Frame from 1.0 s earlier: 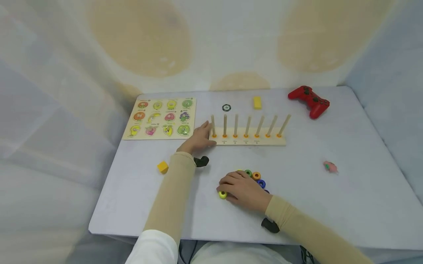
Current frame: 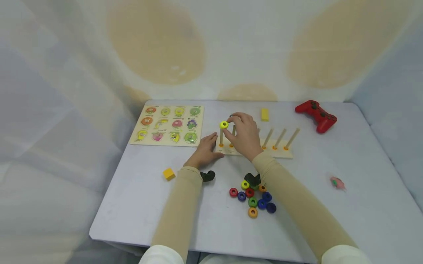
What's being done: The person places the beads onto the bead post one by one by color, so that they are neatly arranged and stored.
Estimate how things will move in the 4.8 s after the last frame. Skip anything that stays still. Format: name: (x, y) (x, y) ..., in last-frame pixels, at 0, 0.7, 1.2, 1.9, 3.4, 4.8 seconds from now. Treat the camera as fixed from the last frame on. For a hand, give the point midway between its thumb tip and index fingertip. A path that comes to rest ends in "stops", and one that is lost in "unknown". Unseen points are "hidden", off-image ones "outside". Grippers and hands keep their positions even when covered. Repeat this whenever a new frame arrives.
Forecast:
yellow bead: (223, 125) (221, 144) stops
yellow bead: (245, 185) (245, 185) (245, 185) (243, 183) (221, 140) (221, 140)
red bead: (233, 192) (233, 192) (233, 192) (233, 192) (233, 192) (235, 124)
right hand: (227, 127) (235, 126) (247, 179) (244, 183) (237, 146) (237, 125)

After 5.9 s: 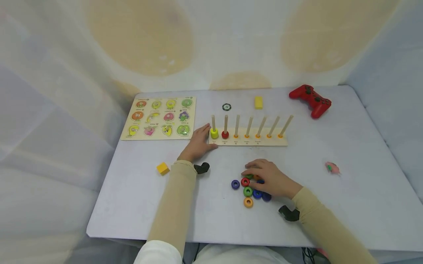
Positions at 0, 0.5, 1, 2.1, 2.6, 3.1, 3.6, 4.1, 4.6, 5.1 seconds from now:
red bead: (245, 182) (244, 181) (236, 117) (225, 131) stops
purple bead: (235, 184) (235, 184) (235, 184) (235, 184) (235, 184) (243, 146) (239, 117) (236, 135) stops
right hand: (246, 179) (245, 180) (237, 121) (236, 122) (233, 183) (243, 148) (238, 117) (247, 117) (263, 180) (269, 191)

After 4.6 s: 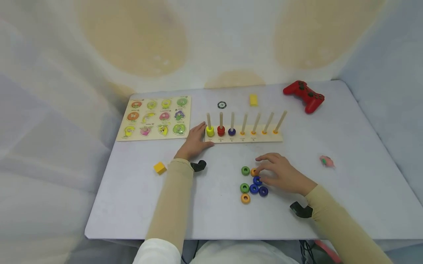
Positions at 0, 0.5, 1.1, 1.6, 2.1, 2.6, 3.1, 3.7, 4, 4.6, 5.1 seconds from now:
purple bead: (263, 191) (264, 188) (237, 110) (234, 112) (231, 129) stops
green bead: (245, 171) (245, 171) (245, 171) (245, 171) (245, 171) (245, 171) (247, 155) (242, 113) (238, 134) stops
right hand: (259, 176) (265, 187) (239, 112) (236, 113) (239, 113) (245, 159) (250, 154) (250, 112) (249, 113) (244, 152) (245, 189)

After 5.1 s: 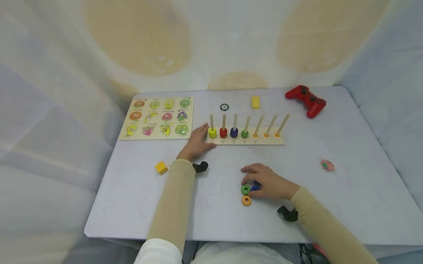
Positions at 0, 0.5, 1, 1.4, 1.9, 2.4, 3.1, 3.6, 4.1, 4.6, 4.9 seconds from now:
green bead: (246, 189) (246, 180) (251, 115) (245, 130) stops
orange bead: (255, 172) (255, 172) (255, 172) (255, 172) (255, 172) (255, 173) (264, 135) (264, 115) (255, 134) stops
right hand: (246, 191) (248, 179) (254, 118) (253, 115) (255, 140) (260, 172) (265, 137) (266, 116) (265, 118) (251, 177) (250, 198)

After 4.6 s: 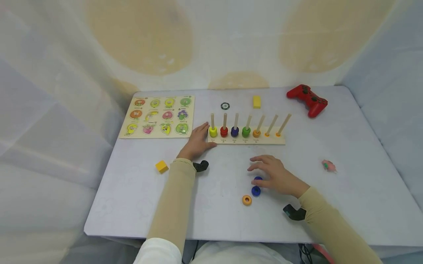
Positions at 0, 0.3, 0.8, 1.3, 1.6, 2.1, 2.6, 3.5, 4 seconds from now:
orange bead: (247, 199) (247, 199) (250, 173) (265, 115) (257, 130) stops
blue bead: (258, 180) (258, 180) (258, 180) (258, 180) (258, 180) (258, 180) (258, 181) (268, 130) (268, 130)
right hand: (251, 177) (250, 198) (254, 173) (267, 116) (267, 115) (262, 151) (258, 180) (277, 115) (276, 125)

